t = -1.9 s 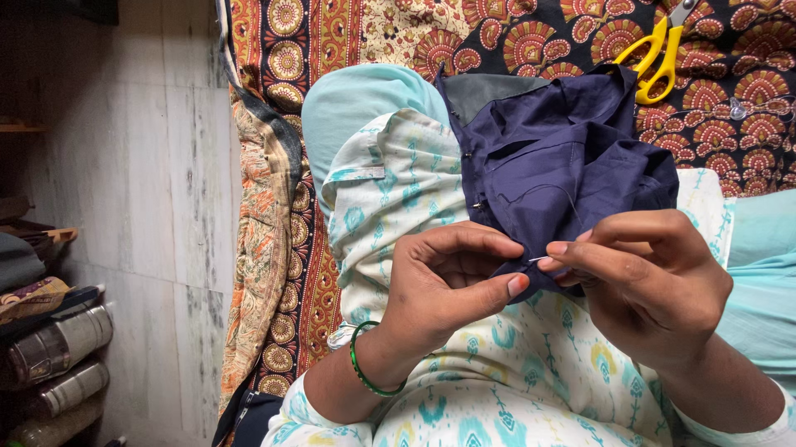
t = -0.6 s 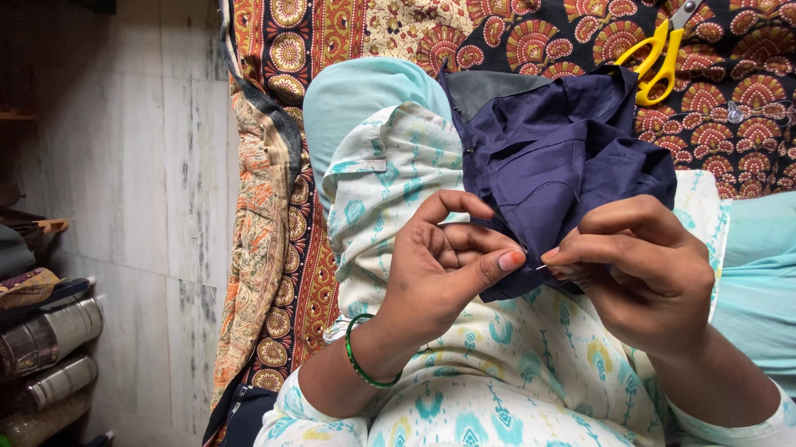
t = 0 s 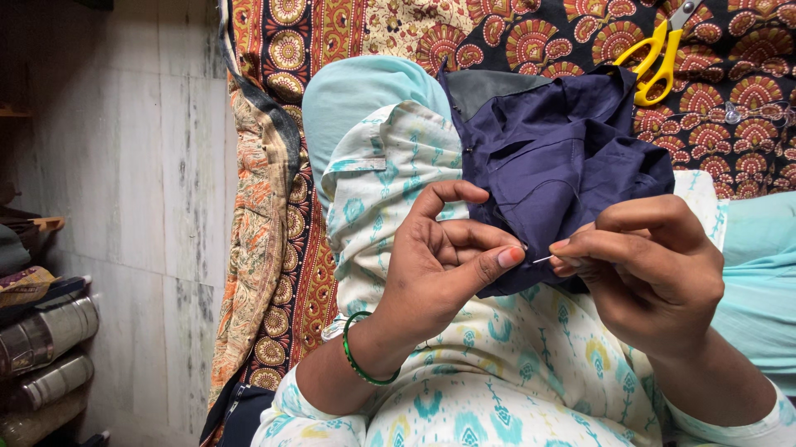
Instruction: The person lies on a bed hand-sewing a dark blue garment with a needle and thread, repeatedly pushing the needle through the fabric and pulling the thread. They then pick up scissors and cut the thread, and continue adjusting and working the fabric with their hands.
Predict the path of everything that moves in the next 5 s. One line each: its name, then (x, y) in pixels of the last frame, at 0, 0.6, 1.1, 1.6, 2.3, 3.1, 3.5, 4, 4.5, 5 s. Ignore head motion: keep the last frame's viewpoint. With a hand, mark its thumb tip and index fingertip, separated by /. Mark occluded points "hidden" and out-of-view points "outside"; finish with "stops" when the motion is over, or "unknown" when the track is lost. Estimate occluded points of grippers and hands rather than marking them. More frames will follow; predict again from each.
dark blue garment: (556, 165) (553, 164) (550, 168) (550, 171) (548, 174) (543, 178) (543, 181) (541, 179) (525, 193) (527, 200)
sewing needle with thread: (542, 260) (533, 262) (529, 252) (529, 243) (529, 267) (525, 272) (527, 269) hidden hidden hidden
left hand: (503, 252)/(479, 198) (507, 251)/(479, 196) (508, 246)/(462, 208) (497, 246)/(468, 187) (503, 252)/(463, 200) (502, 252)/(452, 204) (497, 253)/(452, 200) (505, 247)/(481, 232) (514, 294)/(493, 239) (512, 260)/(494, 196)
right hand: (561, 249)/(569, 240) (556, 252)/(557, 243) (542, 245)/(549, 234) (546, 241)/(551, 230) (538, 257)/(549, 254) (536, 261)/(545, 251) (542, 263)/(552, 250) (547, 247)/(516, 224) (548, 249)/(535, 237) (560, 220)/(547, 219)

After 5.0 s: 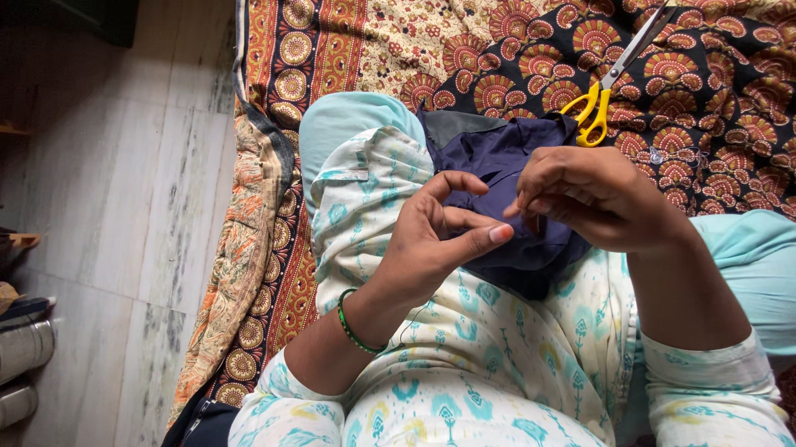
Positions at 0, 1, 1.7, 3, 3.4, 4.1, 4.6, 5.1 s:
sewing needle with thread: hidden (556, 149) hidden (619, 222) (563, 143) hidden hidden hidden
left hand: (500, 232)/(483, 187) (504, 230)/(488, 184) (497, 235)/(484, 190) (486, 252)/(461, 184) (486, 256)/(473, 182) (485, 257)/(469, 181) stops
right hand: (536, 203)/(526, 199) (569, 179)/(559, 173) (551, 219)/(557, 206) (590, 258)/(590, 236) (585, 170)/(564, 144) (563, 170)/(569, 103) (581, 153)/(582, 75) (570, 123)/(600, 86)

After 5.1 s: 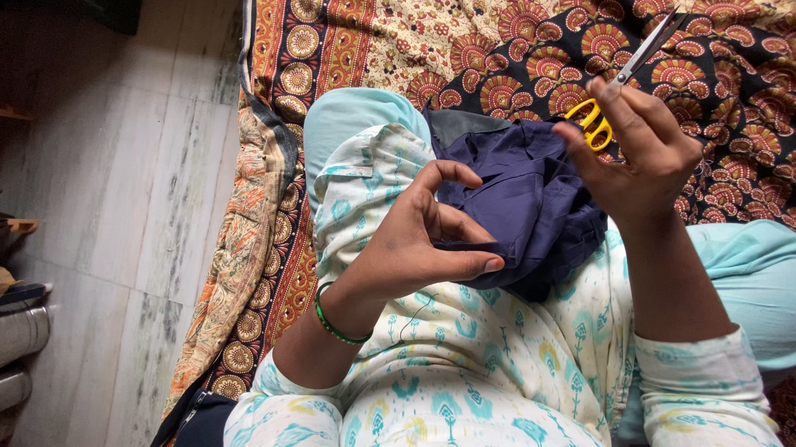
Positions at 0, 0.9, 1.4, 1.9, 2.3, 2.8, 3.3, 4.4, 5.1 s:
dark blue garment: (521, 196) (518, 193) (500, 189) (507, 184) (520, 168) (530, 166) (536, 175) stops
sewing needle with thread: hidden (602, 124) (538, 243) (488, 203) (495, 212) (491, 220) (495, 225) (515, 244) (513, 247)
left hand: (489, 265)/(476, 187) (484, 244)/(478, 182) (489, 236)/(479, 157) (464, 238)/(447, 173) (454, 239)/(426, 177) (462, 243)/(427, 186) (468, 247)/(426, 228) (479, 247)/(460, 221) (478, 247)/(461, 221)
right hand: (579, 127)/(612, 90) (627, 105)/(611, 105) (558, 226)/(564, 217) (496, 249)/(506, 217) (482, 250)/(489, 227) (489, 259)/(491, 240) (507, 262)/(506, 244) (546, 233)/(534, 222) (548, 241)/(535, 226)

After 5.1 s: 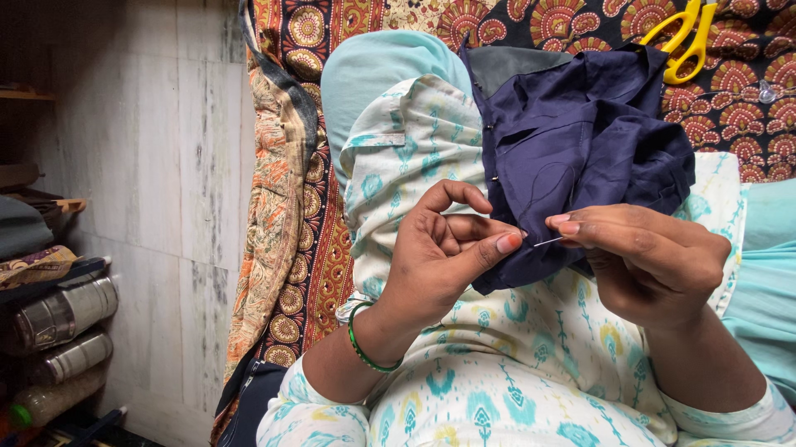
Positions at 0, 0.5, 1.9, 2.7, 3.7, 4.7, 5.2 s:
dark blue garment: (577, 149) (576, 149) (571, 151) (570, 152) (557, 154) (567, 146) (563, 147)
sewing needle with thread: (547, 241) (548, 242) (540, 251) (527, 235) (514, 252) (498, 238) (500, 244)
left hand: (503, 241)/(484, 208) (502, 241)/(483, 205) (508, 243)/(492, 202) (507, 230)/(464, 192) (493, 222)/(447, 193) (488, 223)/(454, 171) (488, 228)/(453, 178)
right hand: (592, 230)/(575, 218) (596, 231)/(573, 216) (577, 238)/(561, 227) (564, 221)/(549, 218) (550, 229)/(534, 231) (535, 219)/(517, 216) (532, 222)/(515, 221)

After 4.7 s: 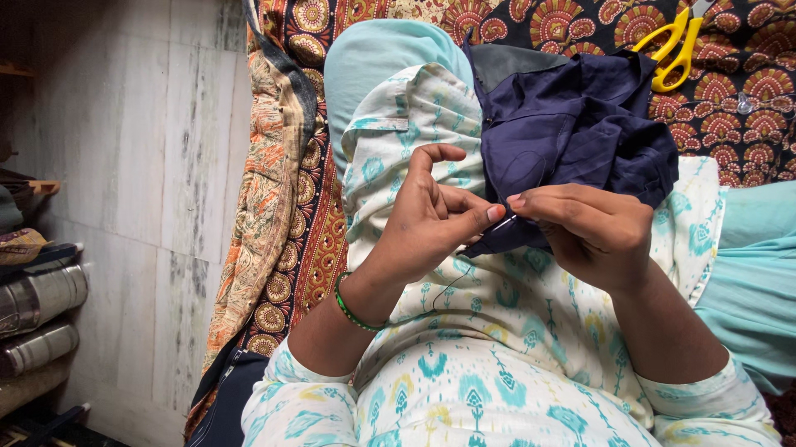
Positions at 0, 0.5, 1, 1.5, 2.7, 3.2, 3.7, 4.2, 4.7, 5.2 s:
dark blue garment: (572, 137) (568, 137) (566, 137) (574, 135) (583, 129) (591, 139) (590, 140) (591, 139) (595, 139) (592, 146)
sewing needle with thread: (502, 223) (504, 229) (503, 230) (508, 235) (526, 203) hidden hidden hidden hidden hidden
left hand: (493, 209)/(461, 160) (492, 214)/(459, 166) (491, 218)/(458, 172) (489, 214)/(455, 177) (480, 221)/(434, 187) (490, 233)/(453, 188) (503, 242)/(462, 186) (509, 244)/(459, 207) (511, 243)/(476, 212) (530, 247)/(508, 210)
right hand: (538, 207)/(523, 201) (535, 209)/(521, 206) (531, 208)/(519, 205) (535, 213)/(521, 211) (522, 230)/(531, 222) (551, 231)/(585, 226) (528, 260)/(534, 242) (554, 256)/(553, 248) (569, 247)/(561, 237) (570, 252)/(565, 249)

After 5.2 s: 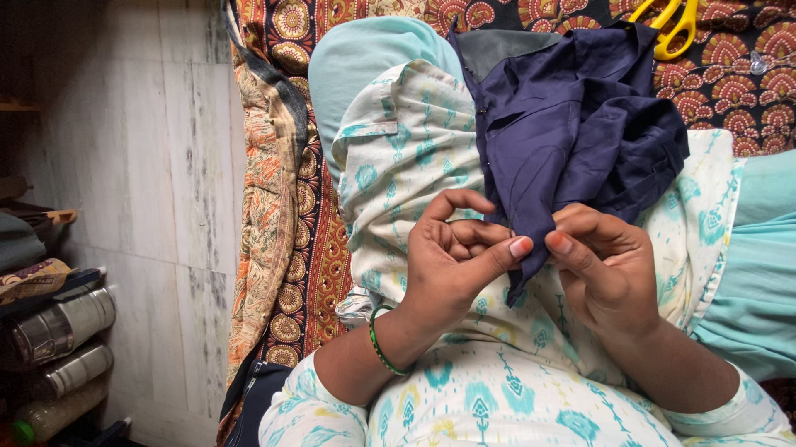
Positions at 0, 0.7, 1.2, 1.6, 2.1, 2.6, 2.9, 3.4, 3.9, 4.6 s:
dark blue garment: (570, 134) (570, 138) (576, 143) stops
sewing needle with thread: hidden hidden (607, 254) (596, 273) (592, 271) (597, 265) (600, 269) (594, 272) (596, 287) (601, 287)
left hand: (514, 246)/(490, 209) (519, 246)/(506, 215) (553, 271)/(552, 235) (559, 274)/(560, 237) (561, 275)/(564, 242) (566, 279)/(568, 248) (572, 284)/(571, 253) (568, 282)/(567, 251) (565, 282)/(565, 251) (568, 286)/(569, 258)
right hand: (559, 246)/(554, 243) (609, 232)/(583, 216) (617, 292)/(646, 261) (604, 295)/(614, 282) (597, 293)/(606, 289) (590, 289)/(607, 285) (592, 288)/(613, 287) (593, 287)/(608, 289) (601, 298)/(607, 304) (603, 296)/(610, 305)

